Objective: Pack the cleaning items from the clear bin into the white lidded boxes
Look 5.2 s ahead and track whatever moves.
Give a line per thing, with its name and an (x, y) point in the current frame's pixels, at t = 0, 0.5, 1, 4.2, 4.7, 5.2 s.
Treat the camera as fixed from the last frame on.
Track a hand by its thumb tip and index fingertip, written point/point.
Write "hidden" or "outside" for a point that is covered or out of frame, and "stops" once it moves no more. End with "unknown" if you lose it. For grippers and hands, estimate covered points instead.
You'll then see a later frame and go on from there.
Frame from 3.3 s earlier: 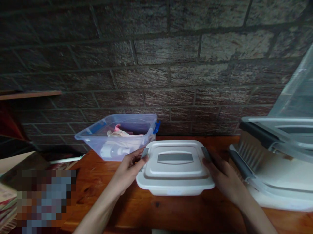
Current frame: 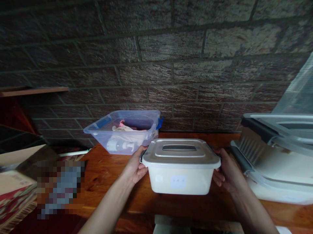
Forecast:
small white plastic box: (180, 176) (180, 174) (180, 174) (183, 167) (179, 162) (186, 161)
small white lid with grey handle: (179, 150) (180, 152) (178, 153) (262, 120) stops
left hand: (149, 149)/(148, 155) (149, 152)/(151, 150) (149, 150)/(149, 146) (165, 144)/(170, 139) (161, 149)/(166, 141) (165, 147)/(169, 141)
right hand: (214, 149)/(212, 158) (213, 156)/(213, 166) (215, 154)/(206, 154) (219, 180)/(213, 156) (197, 149)/(195, 139) (202, 147)/(199, 141)

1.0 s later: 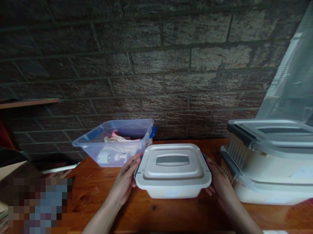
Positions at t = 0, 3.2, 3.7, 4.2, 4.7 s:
small white plastic box: (174, 184) (175, 177) (172, 171) (179, 170) (180, 171)
small white lid with grey handle: (173, 162) (245, 126) stops
left hand: (142, 161)/(143, 156) (158, 154)/(163, 148) (154, 159)/(159, 150) (158, 157)/(163, 150) (160, 155)/(164, 150)
right hand: (207, 161)/(200, 161) (210, 188)/(203, 163) (189, 157)/(188, 146) (194, 155)/(192, 148) (192, 154)/(192, 148)

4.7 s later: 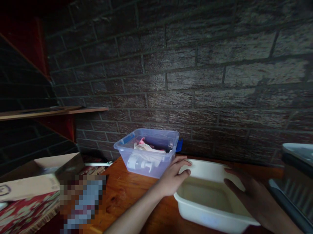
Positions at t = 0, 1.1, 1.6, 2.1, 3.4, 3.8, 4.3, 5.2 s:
small white plastic box: (213, 197) (205, 191) stops
pink cloth with grey trim: (142, 142) hidden (155, 139) (170, 125) (211, 149) (209, 156) (206, 151) (211, 148)
right hand: (227, 179)/(225, 171) (164, 144)/(167, 142) (163, 142)/(165, 138) (183, 123)/(183, 127) (235, 123)/(229, 127) (238, 121)/(230, 128) (246, 120)/(236, 122) (250, 119)/(241, 122)

